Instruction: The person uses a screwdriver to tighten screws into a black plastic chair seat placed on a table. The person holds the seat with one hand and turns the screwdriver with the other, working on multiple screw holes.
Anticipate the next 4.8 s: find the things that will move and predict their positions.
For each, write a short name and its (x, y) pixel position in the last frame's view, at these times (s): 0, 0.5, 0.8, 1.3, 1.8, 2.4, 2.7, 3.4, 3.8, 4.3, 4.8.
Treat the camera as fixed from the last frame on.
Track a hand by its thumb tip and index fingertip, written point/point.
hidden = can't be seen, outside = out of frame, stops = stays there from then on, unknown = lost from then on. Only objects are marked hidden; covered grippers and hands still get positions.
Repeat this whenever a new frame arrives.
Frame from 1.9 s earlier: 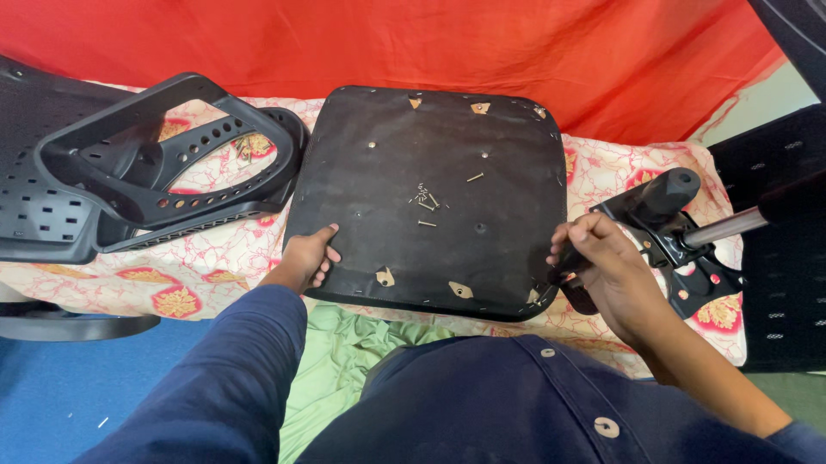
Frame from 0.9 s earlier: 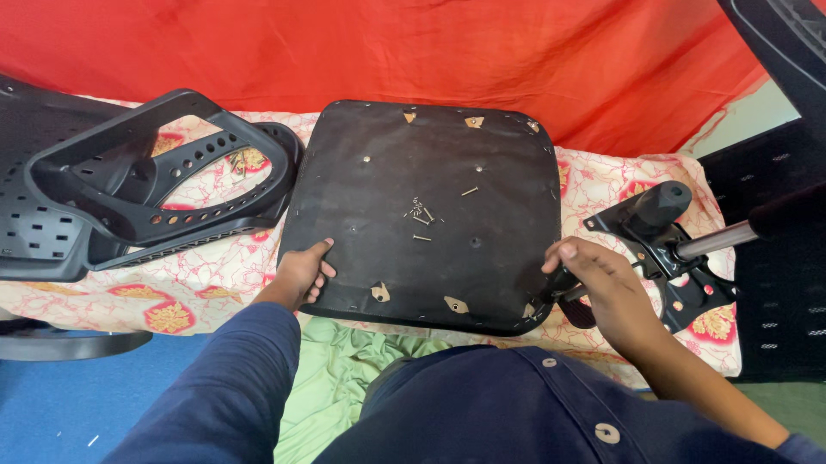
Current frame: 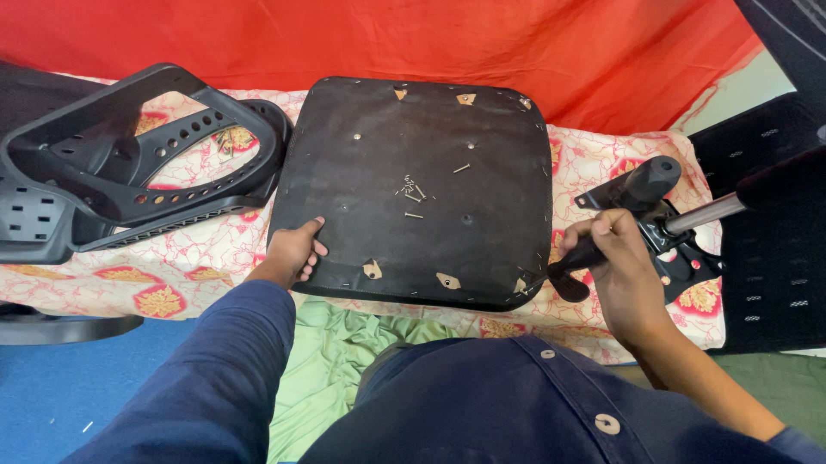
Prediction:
right hand: (601, 228)/(594, 231) (605, 226)/(585, 238) (615, 221)/(597, 233) (599, 223)/(568, 226) (601, 222)/(591, 227) (592, 226)/(587, 232) (606, 221)/(574, 237) (619, 214)/(596, 225) (602, 219)/(590, 225) (587, 245)/(579, 226) (564, 266)/(589, 230)

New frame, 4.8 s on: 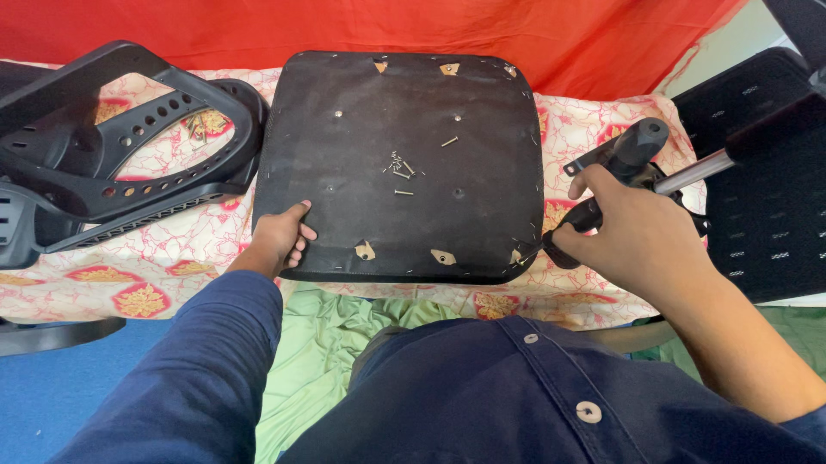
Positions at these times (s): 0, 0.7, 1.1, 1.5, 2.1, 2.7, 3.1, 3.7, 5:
right hand: (560, 235)/(583, 197) (571, 219)/(580, 207) (577, 223)/(591, 217) (580, 219)/(597, 211) (567, 233)/(585, 204) (570, 210)/(580, 202) (569, 212)/(582, 207) (566, 221)/(591, 189) (566, 217)/(590, 208)

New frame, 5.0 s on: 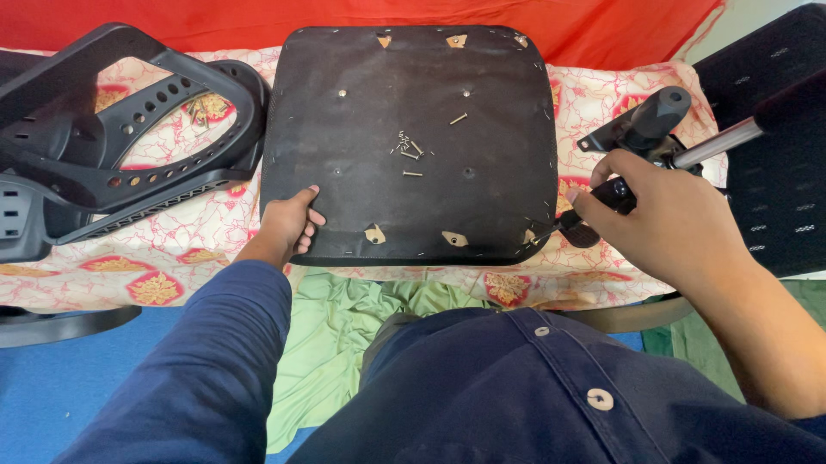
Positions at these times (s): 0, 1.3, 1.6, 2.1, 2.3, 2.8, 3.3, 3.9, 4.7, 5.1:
right hand: (581, 203)/(606, 193) (579, 205)/(596, 192) (583, 199)/(604, 194) (584, 205)/(599, 188) (579, 209)/(604, 188) (574, 204)/(599, 199) (573, 211)/(600, 198) (580, 204)/(600, 201) (570, 226)/(599, 199) (578, 221)/(591, 196)

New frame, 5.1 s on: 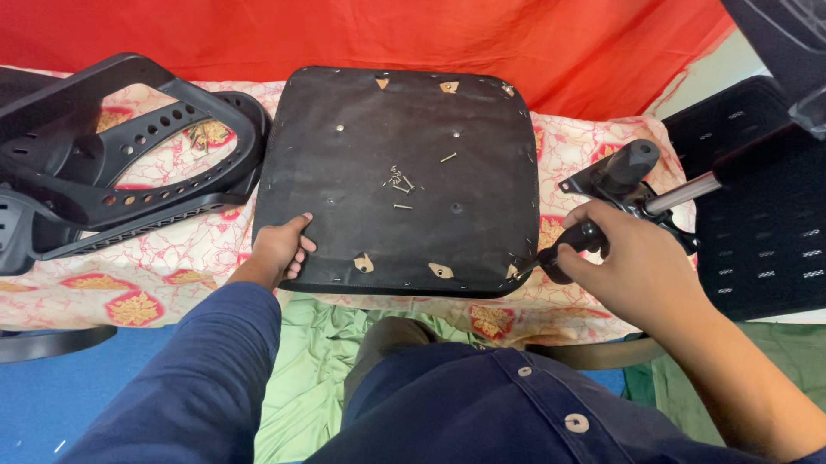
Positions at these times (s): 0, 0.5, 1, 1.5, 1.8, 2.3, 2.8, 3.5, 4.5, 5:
right hand: (557, 251)/(570, 230) (555, 239)/(572, 235) (569, 234)/(575, 230) (562, 227)/(574, 221) (572, 247)/(593, 242) (578, 246)/(591, 239) (583, 242)/(598, 236) (567, 254)/(597, 224) (571, 245)/(573, 236) (566, 241)/(580, 231)

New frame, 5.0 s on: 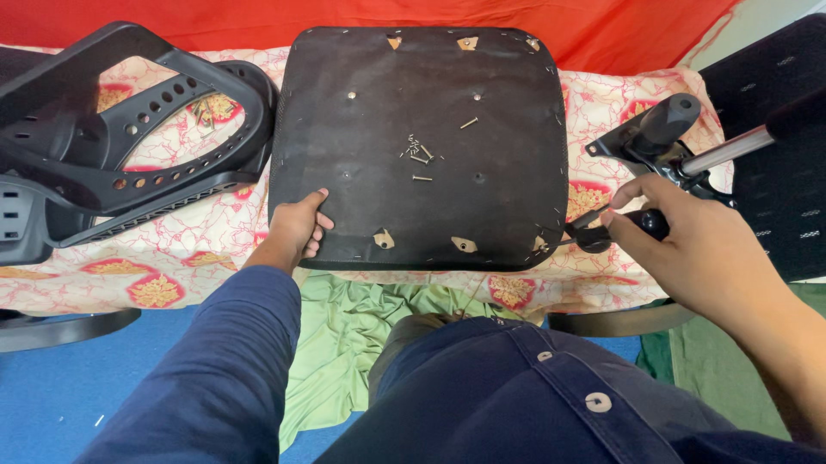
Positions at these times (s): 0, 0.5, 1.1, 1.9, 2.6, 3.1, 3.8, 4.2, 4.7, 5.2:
right hand: (610, 224)/(624, 211) (608, 237)/(624, 206) (614, 227)/(634, 220) (616, 227)/(634, 214) (608, 242)/(629, 200) (602, 233)/(635, 212) (609, 235)/(636, 192) (605, 234)/(636, 196) (612, 237)/(639, 200) (601, 229)/(619, 195)

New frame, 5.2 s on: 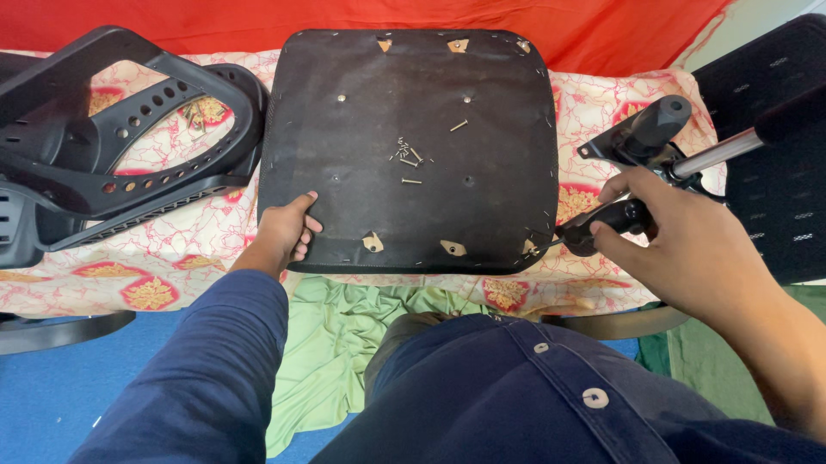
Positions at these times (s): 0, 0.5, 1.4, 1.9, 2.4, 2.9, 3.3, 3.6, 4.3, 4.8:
right hand: (591, 230)/(609, 196) (587, 223)/(606, 210) (599, 229)/(622, 214) (598, 223)/(627, 190) (591, 231)/(616, 195) (577, 229)/(604, 201) (588, 228)/(603, 195) (586, 220)/(596, 191) (596, 224)/(608, 211) (590, 229)/(596, 189)

